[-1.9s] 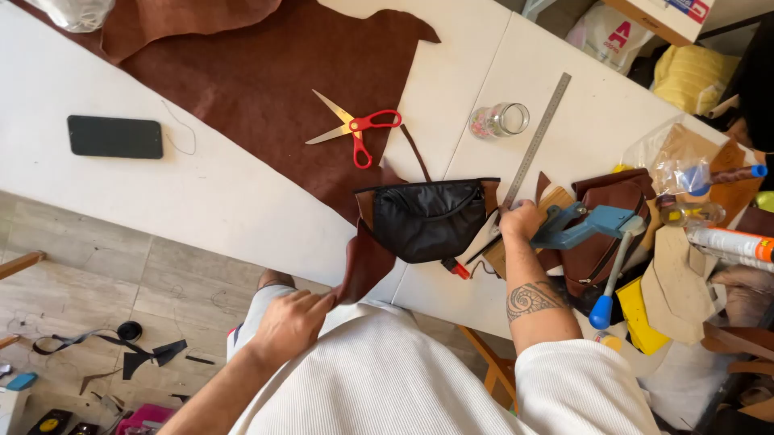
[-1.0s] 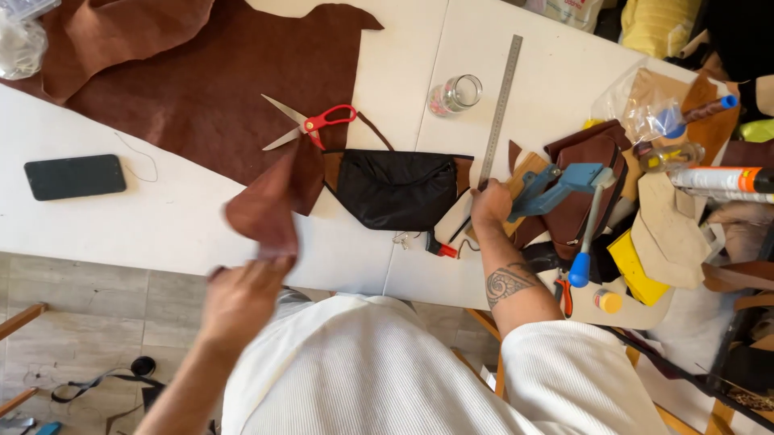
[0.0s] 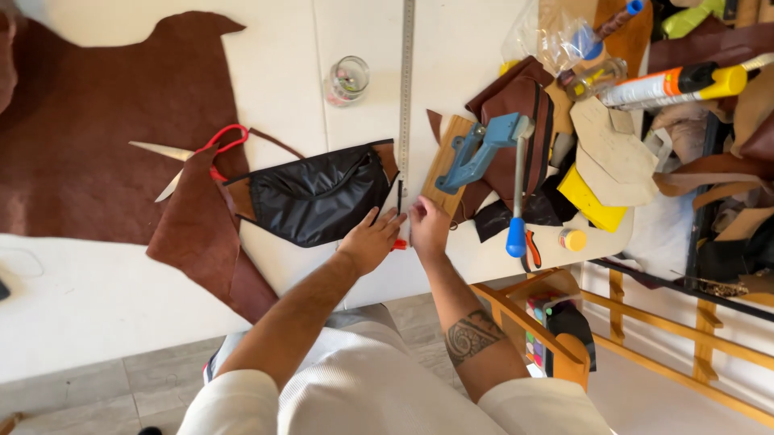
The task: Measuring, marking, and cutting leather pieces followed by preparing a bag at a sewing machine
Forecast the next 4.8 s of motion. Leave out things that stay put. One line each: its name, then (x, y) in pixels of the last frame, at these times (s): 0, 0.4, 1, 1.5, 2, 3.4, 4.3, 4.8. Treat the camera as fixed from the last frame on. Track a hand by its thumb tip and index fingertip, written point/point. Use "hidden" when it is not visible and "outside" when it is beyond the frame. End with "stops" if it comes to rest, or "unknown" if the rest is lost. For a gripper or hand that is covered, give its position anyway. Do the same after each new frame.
large brown leather hide: (115, 145) (115, 145) (115, 145) (115, 145) (115, 145) (132, 133) (123, 157) (96, 168)
steel ruler: (406, 103) (406, 100) (407, 121) (412, 136) (410, 180) (358, 340) (307, 303) (210, 306)
left hand: (387, 247)/(397, 230) (370, 258)/(377, 219) (382, 213)/(383, 211) (394, 248)/(408, 229) (395, 270)/(402, 263) (251, 299)/(236, 276) (197, 359)/(190, 318) (116, 356)/(115, 356)
right hand: (410, 207)/(417, 196) (403, 167)/(414, 162) (401, 218)/(402, 203) (414, 276)/(416, 275) (396, 266)/(416, 269) (352, 399)/(352, 416) (354, 361)/(364, 371) (277, 359)/(291, 371)

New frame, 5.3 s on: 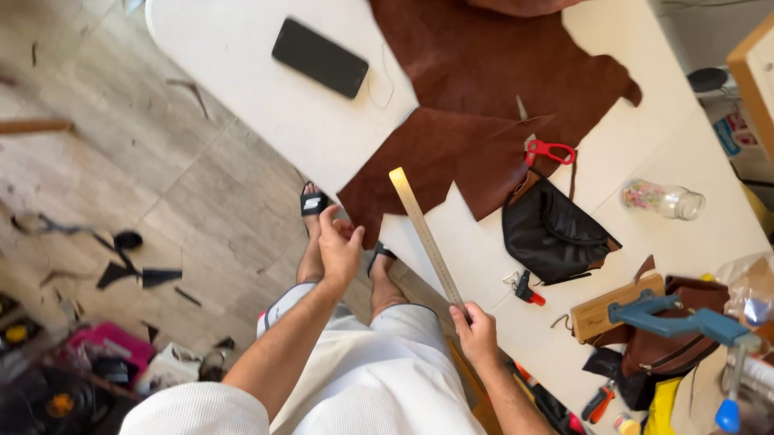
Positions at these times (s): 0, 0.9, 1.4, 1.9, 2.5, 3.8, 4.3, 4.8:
large brown leather hide: (484, 97) (500, 111) (480, 113) (492, 114) stops
steel ruler: (428, 242) (422, 225) (437, 221) (463, 240) (434, 239) (434, 234) (437, 235) (416, 209)
black pencil: (568, 279) (568, 279) (568, 279) (568, 279) (568, 279) (568, 276) (577, 272) (450, 226)
left hand: (360, 230)/(335, 208) (402, 213)/(399, 193) (441, 220)/(412, 194) (464, 228)/(430, 201) (415, 215)/(397, 191) (405, 217)/(398, 193) (417, 218)/(400, 189) (409, 203)/(394, 186)
right hand: (452, 307)/(458, 325) (455, 280)/(464, 291) (476, 277)/(476, 274) (518, 362)/(516, 361) (520, 325)/(519, 321) (560, 275)/(576, 280) (569, 263)/(569, 263) (442, 222)/(442, 224)

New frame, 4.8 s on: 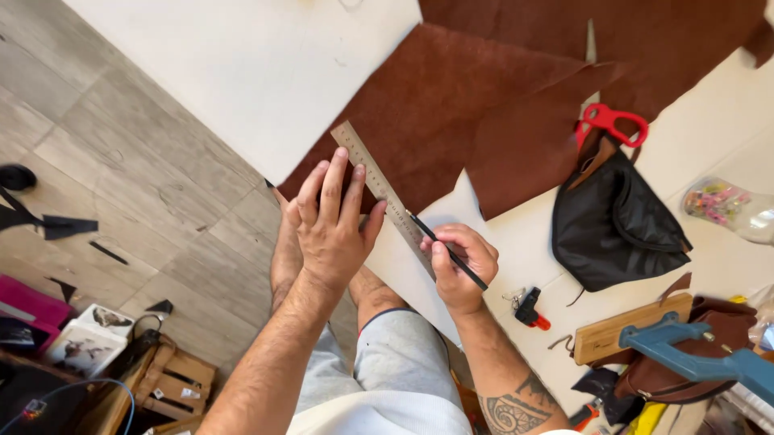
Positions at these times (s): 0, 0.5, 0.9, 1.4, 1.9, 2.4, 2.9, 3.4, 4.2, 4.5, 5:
steel ruler: (397, 211) (390, 204) (388, 198) (389, 200) (390, 202) (385, 198) (385, 200) (388, 209) (381, 187) (388, 199) (387, 187)
black pencil: (449, 251) (438, 233) (424, 207) (403, 171) (402, 145) (397, 105) (386, 109) (377, 120) (389, 172) (414, 218) (400, 227)
left hand: (385, 200)/(362, 168) (384, 198)/(361, 166) (382, 197)/(361, 164) (381, 197)/(360, 165) (378, 195)/(359, 164) (372, 191)/(358, 162) (370, 191)/(358, 161) (369, 188)/(358, 161) (370, 193)/(357, 167) (345, 178)/(346, 148) (310, 150)/(337, 127)
right hand: (435, 238)/(436, 237) (430, 224)/(430, 223) (412, 197)/(414, 196) (389, 158)/(392, 162) (394, 134)/(395, 135) (373, 103)/(375, 107) (361, 105)/(363, 106) (348, 115)/(352, 115) (357, 159)/(365, 160) (396, 201)/(403, 202) (381, 207)/(388, 208)

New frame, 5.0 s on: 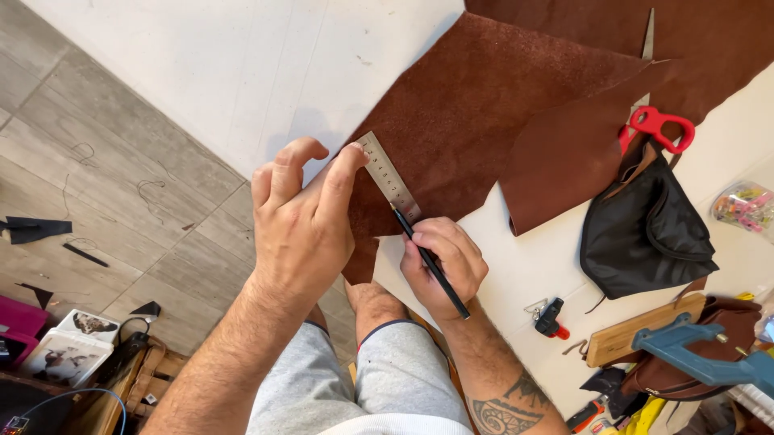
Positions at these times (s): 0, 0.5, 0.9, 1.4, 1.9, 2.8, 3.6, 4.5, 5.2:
steel ruler: (411, 211) (407, 209) (391, 177) (399, 199) (472, 208) stops
black pencil: (431, 262) (425, 258) (398, 234) (431, 264) (506, 256) (556, 252) stops
red-handled scissors: (642, 118) (642, 118) (642, 118) (642, 118) (642, 118) (642, 118) (646, 117) (773, 239) (478, 294)
left hand: (328, 179)/(359, 150) (334, 172)/(356, 151) (343, 171)/(361, 135) (345, 182)/(369, 153) (357, 210)/(319, 168) (527, 286)/(532, 267) (473, 327)/(476, 316) (523, 368)/(504, 287) (496, 367)/(469, 281)
right hand: (409, 239)/(416, 239) (403, 239)/(409, 237) (375, 207)/(381, 202) (413, 245)/(420, 233) (491, 235)/(498, 233) (689, 231)/(699, 209) (675, 155)/(698, 115) outside (490, 318)/(498, 294)

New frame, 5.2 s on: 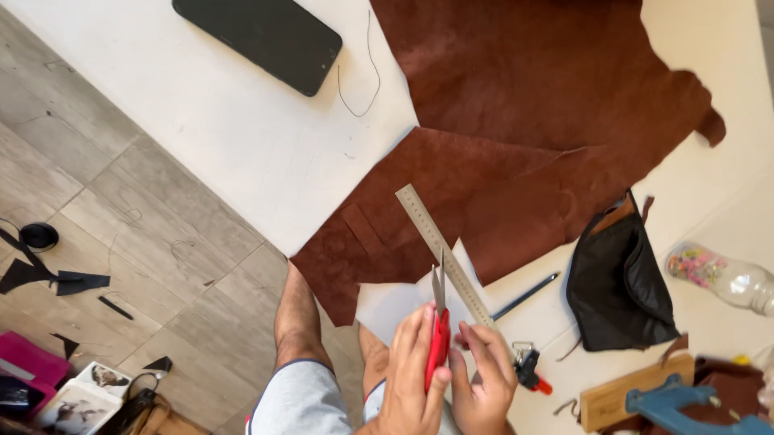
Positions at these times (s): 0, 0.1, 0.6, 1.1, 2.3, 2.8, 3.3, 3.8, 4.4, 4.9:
large brown leather hide: (520, 133) (520, 133) (521, 149) (525, 151) (522, 154) stops
red-handled scissors: (440, 321) (449, 328) (454, 375) (434, 322) (423, 304) (410, 299) (404, 287) (405, 291) (403, 282) (396, 277)
left hand: (445, 374)/(432, 309) (461, 389)/(440, 317) (403, 328)/(369, 297) (402, 277)/(337, 255) (399, 282)/(342, 255) (377, 280)/(330, 262) (377, 281)/(336, 263) stops
right hand: (457, 348)/(462, 326) (452, 369)/(455, 327) (447, 421)/(447, 383) (427, 355)/(434, 347) (416, 327)/(427, 332) (399, 328)/(410, 325) (390, 317)/(398, 307) (394, 317)/(410, 324) (395, 311)/(402, 307) (384, 304)/(396, 306)

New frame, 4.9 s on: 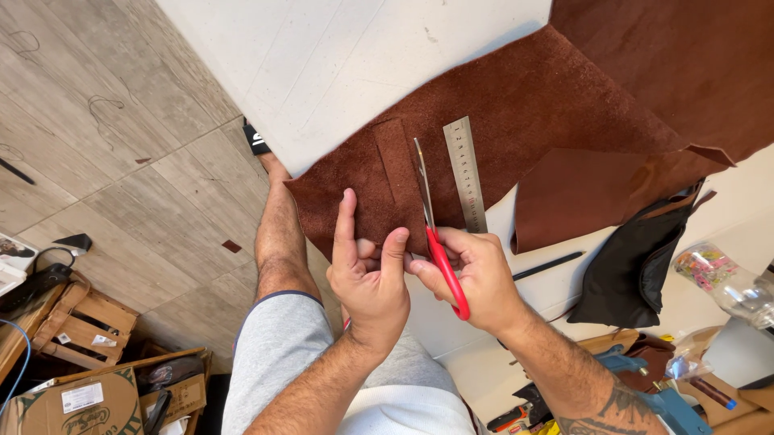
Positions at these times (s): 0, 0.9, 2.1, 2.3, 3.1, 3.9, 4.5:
large brown leather hide: (617, 109) (625, 109) (615, 102) (614, 100) (616, 98) (621, 92) (645, 78)
red-handled scissors: (432, 232) (433, 222) (432, 209) (431, 206) (433, 212) (430, 201) (427, 182)
right hand: (409, 263)/(420, 267) (417, 262)/(419, 252) (410, 249)/(423, 241) (409, 245)/(421, 240) (417, 249)/(440, 258) (411, 232)/(427, 244) (406, 219)/(432, 234)

